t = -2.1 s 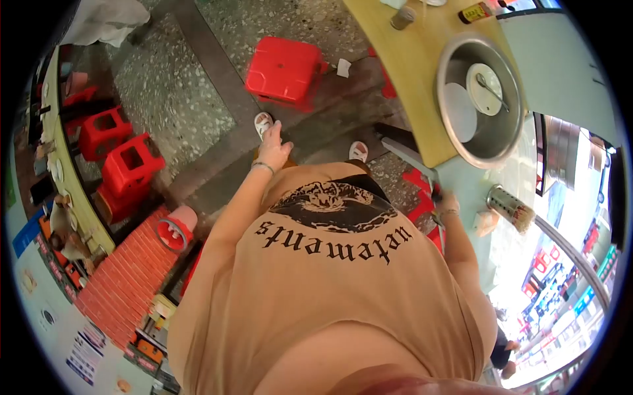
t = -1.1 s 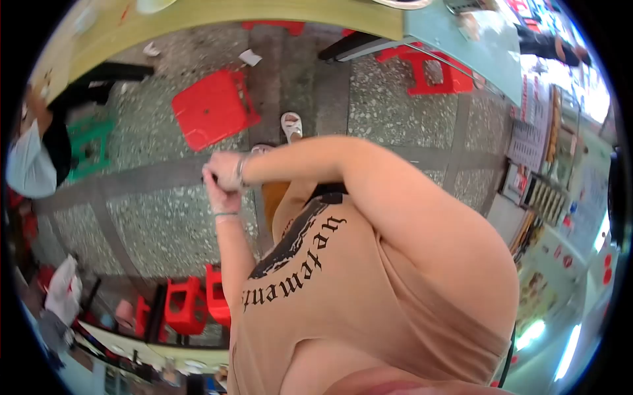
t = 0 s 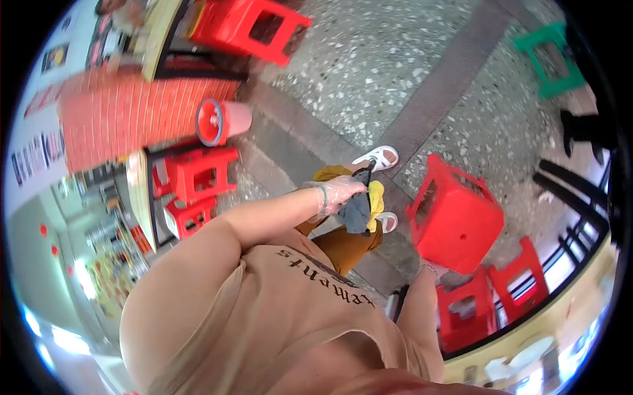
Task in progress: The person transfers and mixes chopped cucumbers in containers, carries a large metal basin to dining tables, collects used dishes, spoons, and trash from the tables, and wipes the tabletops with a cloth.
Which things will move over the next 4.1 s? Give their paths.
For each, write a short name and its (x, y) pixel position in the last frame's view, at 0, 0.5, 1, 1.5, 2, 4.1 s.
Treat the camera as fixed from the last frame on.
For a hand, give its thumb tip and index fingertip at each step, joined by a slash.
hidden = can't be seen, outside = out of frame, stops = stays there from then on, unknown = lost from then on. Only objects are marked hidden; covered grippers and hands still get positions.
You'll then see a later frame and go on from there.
red plastic stool: (459, 221) (446, 240) (442, 247) (422, 194) (377, 37) hidden
yellow and gray cloth: (361, 205) (379, 229) (369, 244) (304, 140) (285, 79) hidden
left hand: (367, 188)/(369, 192) (347, 226)/(352, 228) (346, 252)/(360, 253) (268, 110)/(283, 115) (250, 44)/(263, 47) unknown
right hand: (455, 243)/(449, 235) (428, 286)/(447, 273) (456, 300)/(453, 300) (468, 234)/(447, 238) (444, 39)/(428, 75) unknown

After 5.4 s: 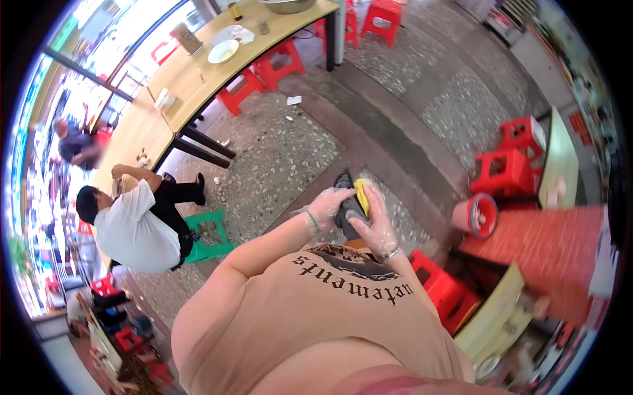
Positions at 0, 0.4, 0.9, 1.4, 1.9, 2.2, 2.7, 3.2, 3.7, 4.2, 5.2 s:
yellow and gray cloth: (353, 203) (354, 96) (321, 30) (280, 28) (285, 25) stops
white plate: (226, 36) (226, 36) (226, 36) (226, 36) (226, 36) (226, 36) (225, 35) (229, 35) (223, 28) outside (444, 27)
crumpled white napkin: (244, 36) (244, 36) (244, 36) (244, 36) (239, 33) (232, 31) (221, 28) (229, 32) (226, 28) (251, 11) (440, 69)
wooden chopsticks: hidden (243, 31) (243, 31) (243, 31) (243, 31) (231, 45) (231, 30) (237, 31) (240, 23) outside (453, 36)
red and clear chopstick wrapper: (202, 77) (202, 77) (202, 77) (202, 77) (202, 77) (202, 77) (202, 77) (199, 48) (214, 19) outside (451, 28)
left hand: (352, 190)/(359, 192) (353, 59)/(349, 49) (270, 3)/(273, 6) (248, 20)/(247, 25) (239, 26)/(239, 28) (231, 22)/(232, 25) (205, 27)/(203, 30) (198, 32)/(198, 35) (207, 9)/(206, 12) outside (453, 12)/(461, 14)
right hand: (354, 221)/(369, 187) (357, 55)/(351, 43) (304, 1)/(303, 3) (261, 4)/outside (235, 20)/(236, 15) (235, 27)/(236, 27) (228, 19)/(229, 21) (229, 17)/(232, 17) (226, 10)/(226, 12) outside (459, 19)/(457, 21)

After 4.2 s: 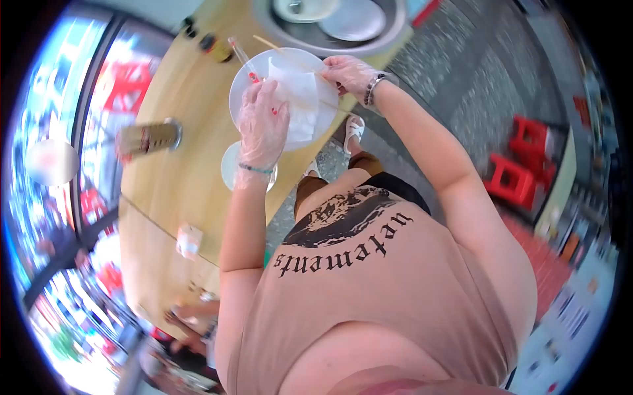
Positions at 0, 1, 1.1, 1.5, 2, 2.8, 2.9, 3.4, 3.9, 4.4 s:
white plate: (284, 98) (523, 206) (526, 214) (523, 240) (511, 241) (513, 244) (519, 241) (528, 191) (506, 96) (402, 32)
crumpled white napkin: (296, 99) (492, 198) (496, 207) (491, 239) (485, 215) (485, 215) (485, 215) hidden hidden hidden
wooden chopsticks: (301, 69) (522, 218) (524, 226) (520, 248) hidden hidden hidden hidden hidden hidden
red and clear chopstick wrapper: (248, 69) (530, 202) (530, 212) (523, 245) hidden hidden hidden hidden hidden hidden
left hand: (292, 114)/(284, 92) (537, 232)/(541, 232) (537, 236)/(540, 237) (534, 252)/(535, 255) (521, 241)/(519, 242) (538, 229)/(539, 225) (540, 229)/(541, 224) (536, 225)/(536, 215) (497, 217)/(484, 214) (415, 210)/(396, 215)
right hand: (328, 84)/(325, 84) (535, 231)/(533, 229) (536, 237)/(534, 235) (529, 254)/(528, 253) (521, 250)/(520, 250) (518, 251)/(518, 250) (524, 250)/(525, 248) (545, 206)/(544, 205) (544, 122)/(542, 118) (447, 25)/(443, 14)

